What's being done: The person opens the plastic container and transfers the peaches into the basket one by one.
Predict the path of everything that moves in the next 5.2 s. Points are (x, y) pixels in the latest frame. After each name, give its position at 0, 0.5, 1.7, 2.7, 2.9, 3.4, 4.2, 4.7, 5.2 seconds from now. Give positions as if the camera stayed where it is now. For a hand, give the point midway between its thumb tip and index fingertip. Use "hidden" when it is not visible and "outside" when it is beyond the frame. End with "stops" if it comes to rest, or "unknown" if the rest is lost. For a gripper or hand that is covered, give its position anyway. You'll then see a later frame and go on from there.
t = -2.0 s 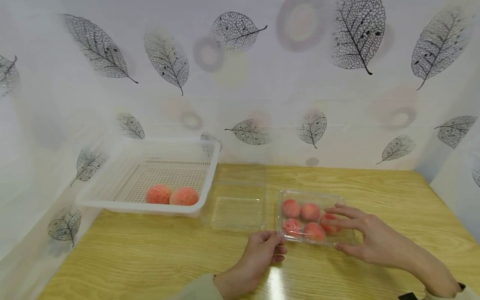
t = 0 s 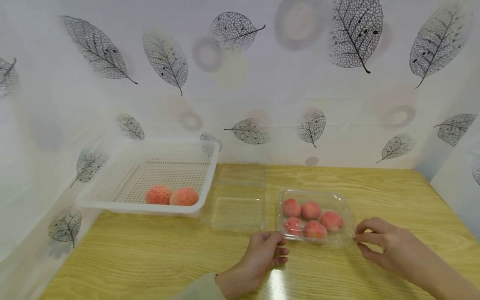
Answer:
right hand: (357, 248) (359, 247) (359, 241) (369, 233) (368, 229) (372, 225) (367, 207) (365, 191) (360, 184)

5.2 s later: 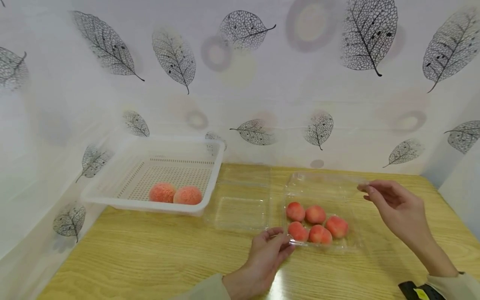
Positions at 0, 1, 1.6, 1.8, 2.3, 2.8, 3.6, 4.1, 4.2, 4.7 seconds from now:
left hand: (288, 233) (289, 233) (289, 233) (289, 233) (289, 233) (288, 235) (288, 237) (280, 257) (276, 254) (250, 237)
right hand: (368, 189) (353, 190) (349, 189) (349, 189) (347, 190) (346, 193) (347, 194) (353, 206) (351, 211) (340, 231)

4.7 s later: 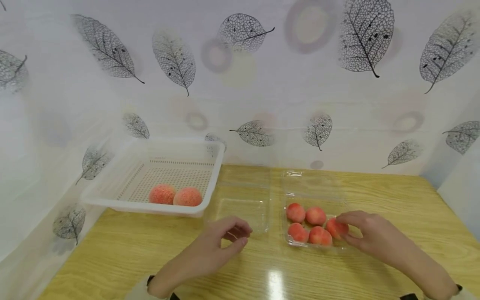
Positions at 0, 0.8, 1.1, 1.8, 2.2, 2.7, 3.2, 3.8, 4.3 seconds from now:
small peach: (337, 228) (339, 225) (340, 221) (338, 218) (336, 215) (332, 213) (325, 209) (317, 205) (310, 202)
left hand: (249, 237) (167, 214) (158, 213) (157, 210) stops
right hand: (339, 232) (334, 229) (335, 226) (330, 223) (330, 220) (326, 217) (321, 212) (309, 209) (305, 207)

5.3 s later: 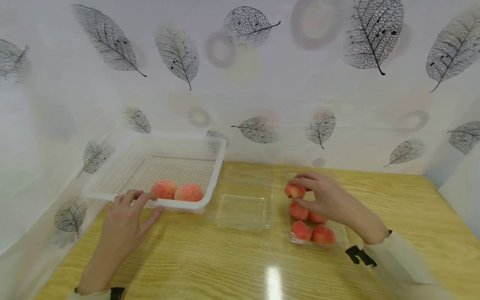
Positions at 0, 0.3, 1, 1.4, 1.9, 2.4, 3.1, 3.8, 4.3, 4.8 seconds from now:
small peach: (295, 190) (288, 187) (272, 180) (260, 176) (243, 173) (226, 172) (207, 169) (204, 166) (203, 172) (203, 172)
right hand: (292, 193) (284, 191) (268, 185) (256, 179) (239, 178) (220, 175) (203, 172) (201, 177) (209, 178) (233, 188)

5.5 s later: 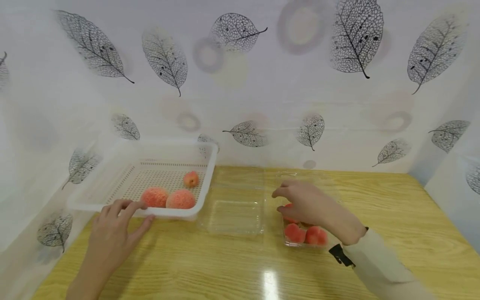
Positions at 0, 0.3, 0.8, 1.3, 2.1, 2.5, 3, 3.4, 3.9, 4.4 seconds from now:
small peach: (311, 216) (311, 216) (312, 216) (312, 216) (311, 212) (306, 206) (296, 199) (286, 194) (270, 188) (260, 182)
right hand: (277, 205) (297, 211) (307, 219) (307, 219) (309, 216) (304, 210) (293, 203) (284, 199) (269, 192) (257, 187)

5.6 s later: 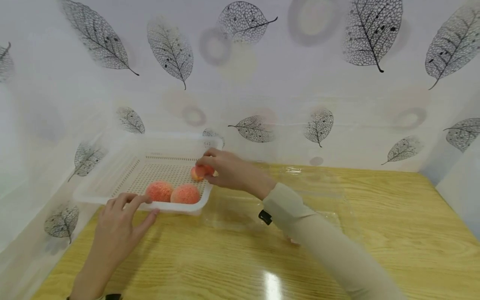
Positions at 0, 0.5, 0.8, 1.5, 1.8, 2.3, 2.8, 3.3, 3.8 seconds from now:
small peach: (205, 169) (193, 172) (198, 176) (199, 185) stops
right hand: (201, 173) (190, 175) (195, 177) (195, 177) (196, 178) (199, 180) (211, 183) (222, 189) (237, 194)

